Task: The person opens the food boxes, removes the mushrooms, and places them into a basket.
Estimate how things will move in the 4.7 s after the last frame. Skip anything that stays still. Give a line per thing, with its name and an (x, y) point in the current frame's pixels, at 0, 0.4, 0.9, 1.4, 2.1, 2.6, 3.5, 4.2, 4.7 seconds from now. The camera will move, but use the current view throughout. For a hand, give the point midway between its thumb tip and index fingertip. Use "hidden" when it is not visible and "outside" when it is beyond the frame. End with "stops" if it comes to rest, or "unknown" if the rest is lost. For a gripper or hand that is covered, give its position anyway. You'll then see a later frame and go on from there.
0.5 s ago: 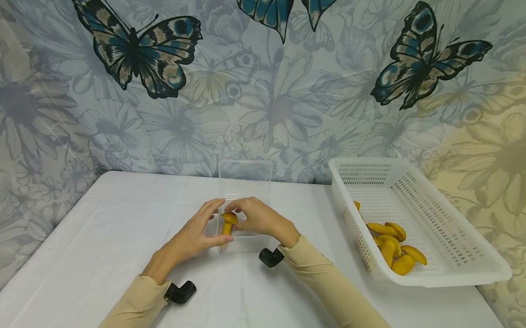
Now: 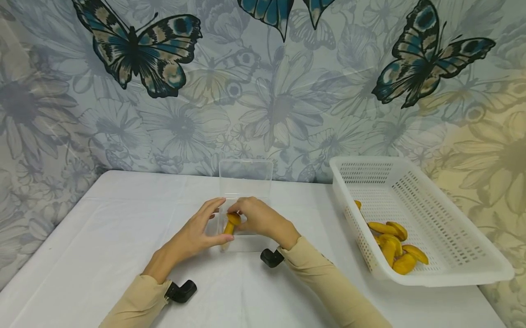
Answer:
yellow mushroom: (231, 226) (236, 227) (237, 226) (237, 222) (255, 207) (275, 199) (315, 191) (352, 194) (374, 200)
right hand: (238, 223) (243, 228) (243, 227) (244, 221) (264, 205) (285, 196) (326, 191) (366, 195) (387, 200)

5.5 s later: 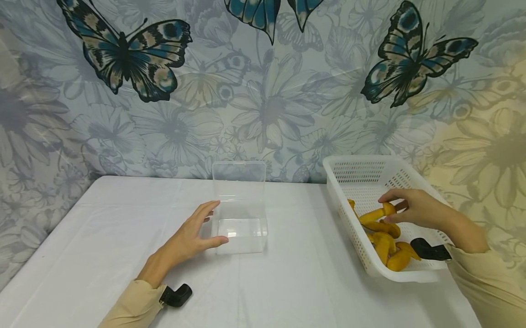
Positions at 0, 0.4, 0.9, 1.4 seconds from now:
yellow mushroom: (378, 214) (377, 222) stops
right hand: (389, 213) (388, 223) (386, 228) (381, 222)

